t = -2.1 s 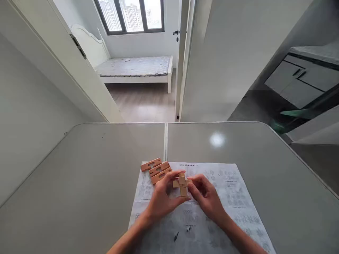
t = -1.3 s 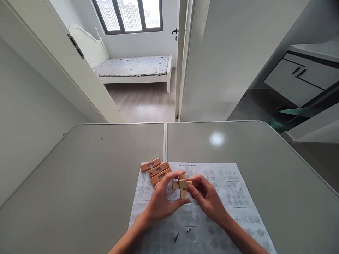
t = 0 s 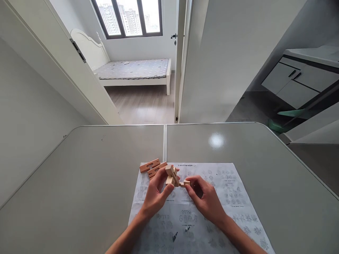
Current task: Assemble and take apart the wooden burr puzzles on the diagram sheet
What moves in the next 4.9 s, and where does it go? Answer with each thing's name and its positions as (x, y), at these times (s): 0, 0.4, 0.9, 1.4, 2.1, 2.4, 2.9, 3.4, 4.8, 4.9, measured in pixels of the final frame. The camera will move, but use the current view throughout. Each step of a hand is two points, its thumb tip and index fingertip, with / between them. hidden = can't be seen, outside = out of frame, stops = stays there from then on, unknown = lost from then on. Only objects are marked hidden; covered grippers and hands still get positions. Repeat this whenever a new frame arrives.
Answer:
light wooden block with narrow notch: (171, 175) (169, 175) (175, 184) (182, 194) (180, 193) (180, 193) (180, 193) (180, 192) (182, 196) (182, 196)
light wooden block with wide notch: (171, 179) (171, 176) (177, 183) (186, 187) (184, 192) stops
left hand: (173, 183)/(174, 168) (159, 174)/(175, 170) (170, 182)/(182, 175) (185, 201)/(189, 184) (180, 193)/(192, 189) (179, 192)/(191, 188) (177, 191)/(190, 191) (174, 189)/(191, 192) (191, 212)/(187, 187) (192, 211)/(186, 186)
right hand: (186, 185)/(185, 184) (186, 186)/(182, 182) (184, 193)/(185, 174) (185, 197)/(183, 180) (182, 203)/(183, 180) (182, 204)/(184, 180) (183, 205)/(184, 181) (184, 205)/(184, 180) (183, 201)/(185, 185) (183, 202)/(185, 184)

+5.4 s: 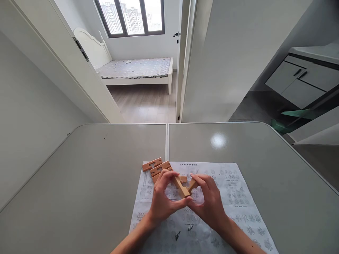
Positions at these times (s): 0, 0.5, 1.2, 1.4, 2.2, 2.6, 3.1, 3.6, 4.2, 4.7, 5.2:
light wooden notched block: (182, 179) (182, 179) (178, 186) (179, 186) (174, 186) (160, 191) stops
light wooden block with narrow notch: (181, 187) (171, 171) (170, 175) (170, 182) (168, 187) (153, 196) stops
light wooden block with wide notch: (192, 185) (188, 182) (189, 184) (190, 181) (179, 188) (169, 189) stops
left hand: (192, 199)/(180, 177) (177, 179)/(169, 163) (175, 184)/(172, 164) (174, 192)/(174, 172) (155, 164)/(156, 158) (149, 159)/(149, 157) (143, 160)/(148, 158) (143, 160)/(147, 156) (141, 163)/(143, 155) stops
right hand: (186, 192)/(190, 175) (185, 189)/(188, 171) (185, 192)/(187, 174) (186, 188)/(188, 171) (182, 202)/(178, 183) (184, 199)/(178, 196) (185, 191)/(182, 192) stops

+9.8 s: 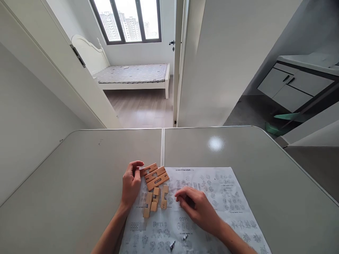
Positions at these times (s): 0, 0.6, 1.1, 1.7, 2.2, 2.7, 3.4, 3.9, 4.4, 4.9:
light wooden block with narrow notch: (148, 205) (148, 205) (148, 205) (148, 205) (148, 205) (149, 206) hidden hidden (139, 193) (139, 193)
light wooden block with wide notch: (164, 197) (164, 197) (164, 197) (164, 197) (164, 197) (166, 198) (169, 196) (151, 182) hidden hidden
flat wooden slat with notched slot: (148, 170) (148, 170) (148, 170) (153, 168) (155, 166) (171, 164) (175, 169) stops
flat wooden slat with notched slot: (155, 174) (155, 174) (155, 174) (157, 173) (160, 171) (176, 170) (179, 177) (178, 179) (182, 177) (182, 177)
flat wooden slat with closed slot: (158, 181) (158, 181) (158, 181) (160, 180) (163, 179) (179, 177) (180, 186) (180, 188) (183, 186) (183, 188)
left hand: (139, 168)/(143, 165) (141, 168)/(144, 166) (152, 170)/(150, 166) (157, 179)/(155, 163) (158, 178)/(159, 161) (174, 176)/(175, 159) (169, 191)/(170, 173) (155, 177)/(154, 166) (171, 172)/(172, 171) (173, 172)/(170, 171)
right hand: (181, 199)/(176, 202) (181, 199)/(176, 203) (180, 199)/(176, 202) (182, 200)/(176, 201) (183, 200)/(176, 201) (191, 183)/(188, 175) (179, 191)/(174, 175) (181, 192)/(175, 176) (183, 188)/(183, 183) (181, 191)/(183, 185)

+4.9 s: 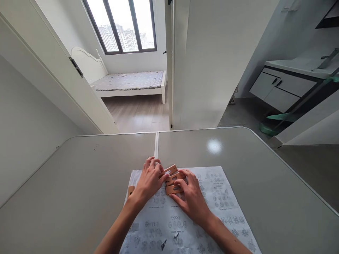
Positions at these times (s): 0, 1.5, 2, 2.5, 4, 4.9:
flat wooden slat with notched slot: (174, 179) (183, 182) (181, 182) (180, 183) (175, 180) (175, 180)
flat wooden slat with closed slot: (175, 188) (193, 176) (192, 178) (191, 177) (184, 174) (184, 174)
left hand: (166, 174)/(163, 173) (179, 182)/(178, 192) (178, 183)/(177, 192) (177, 183)/(178, 192) (173, 180)/(176, 185) (173, 180)/(176, 187)
right hand: (174, 192)/(174, 186) (200, 170)/(186, 169) (198, 173)/(186, 166) (196, 176)/(189, 165) (181, 184)/(182, 165) (181, 182)/(182, 165)

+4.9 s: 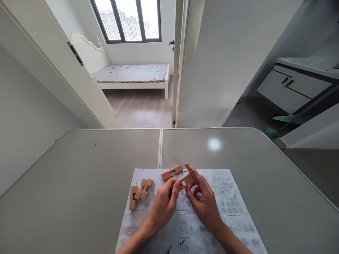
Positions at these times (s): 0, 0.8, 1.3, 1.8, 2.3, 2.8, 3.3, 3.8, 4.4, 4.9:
flat wooden slat with notched slot: (182, 183) (182, 183) (182, 183) (181, 183) (184, 179) (184, 179) (183, 180) (183, 181) (167, 174) (166, 172)
flat wooden slat with closed slot: (192, 176) (191, 176) (192, 175) (190, 176) (183, 180) (182, 180) (184, 180) (182, 182) (167, 170) (166, 167)
left hand: (180, 183)/(183, 189) (180, 182)/(184, 188) (179, 182)/(182, 189) (179, 183)/(183, 189) (182, 184)/(185, 189) (183, 186)/(183, 194) (182, 185)/(179, 196) (183, 187)/(182, 196) (166, 176)/(169, 187) (166, 174)/(168, 184)
right hand: (188, 185)/(190, 166) (192, 185)/(190, 167) (193, 185)/(189, 167) (193, 186)/(188, 169) (188, 190)/(182, 174) (191, 189)/(184, 173) (187, 187)/(182, 174) (189, 188)/(181, 178) (181, 193)/(176, 177) (177, 194)/(171, 177)

